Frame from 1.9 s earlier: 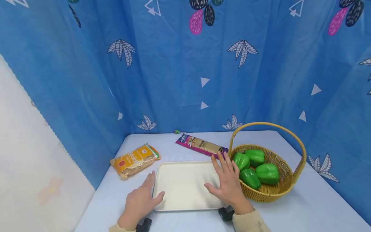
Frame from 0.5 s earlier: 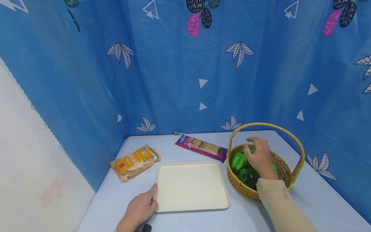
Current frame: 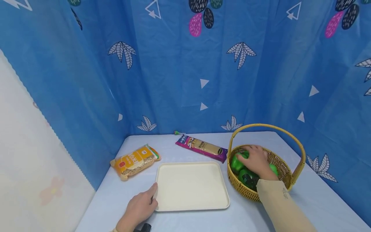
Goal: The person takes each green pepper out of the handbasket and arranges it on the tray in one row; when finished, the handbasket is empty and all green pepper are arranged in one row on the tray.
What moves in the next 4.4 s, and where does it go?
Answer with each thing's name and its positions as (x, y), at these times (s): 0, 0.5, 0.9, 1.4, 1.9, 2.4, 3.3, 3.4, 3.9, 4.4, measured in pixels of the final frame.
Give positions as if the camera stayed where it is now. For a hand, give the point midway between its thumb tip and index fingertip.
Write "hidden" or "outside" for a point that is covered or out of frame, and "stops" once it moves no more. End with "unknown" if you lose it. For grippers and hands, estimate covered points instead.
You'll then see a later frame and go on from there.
green bell pepper: (238, 162) (238, 162) (238, 162) (238, 161) (238, 160) (238, 160) (238, 160) (238, 160) (238, 160) (244, 152)
right hand: (241, 152) (240, 158) (239, 157) (240, 155) (240, 155) (238, 158) (238, 159) (238, 159) (238, 159) (245, 151)

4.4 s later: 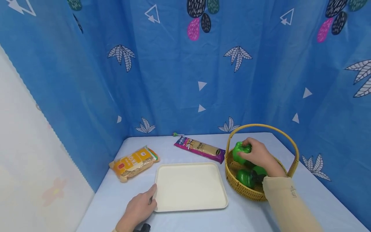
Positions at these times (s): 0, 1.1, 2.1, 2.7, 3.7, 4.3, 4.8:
green bell pepper: (241, 152) (177, 166) (163, 167) stops
green bell pepper: (254, 155) (254, 155) (254, 155) (254, 155) (254, 155) (246, 153) (241, 155)
right hand: (242, 151) (174, 166) (158, 168) (169, 157) (242, 143) (248, 151) (245, 152)

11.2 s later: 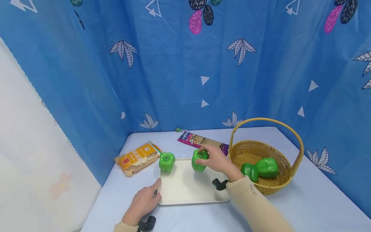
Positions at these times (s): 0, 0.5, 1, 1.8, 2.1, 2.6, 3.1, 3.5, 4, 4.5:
green bell pepper: (200, 160) (186, 161) stops
right hand: (196, 159) (182, 162) (179, 163) (178, 162) (189, 153) (230, 145) (242, 153) (241, 165) (241, 165) (242, 158)

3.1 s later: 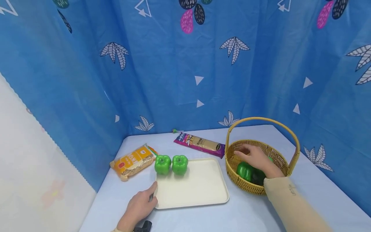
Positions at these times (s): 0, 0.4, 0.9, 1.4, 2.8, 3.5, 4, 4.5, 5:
dark green bell pepper: (245, 171) (245, 172) (244, 171) (244, 165) (244, 159) (243, 160) (243, 160) (244, 153) (245, 151)
right hand: (238, 153) (237, 165) (237, 164) (238, 158) (242, 158) (243, 158) (242, 159) (243, 151) (244, 150)

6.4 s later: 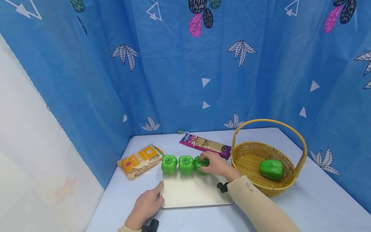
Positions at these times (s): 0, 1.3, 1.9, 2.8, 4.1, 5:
green bell pepper: (271, 169) (271, 169) (272, 170) (261, 166) (256, 160) (259, 156)
right hand: (200, 168) (256, 148) (263, 163) (258, 156) (254, 159) (261, 153)

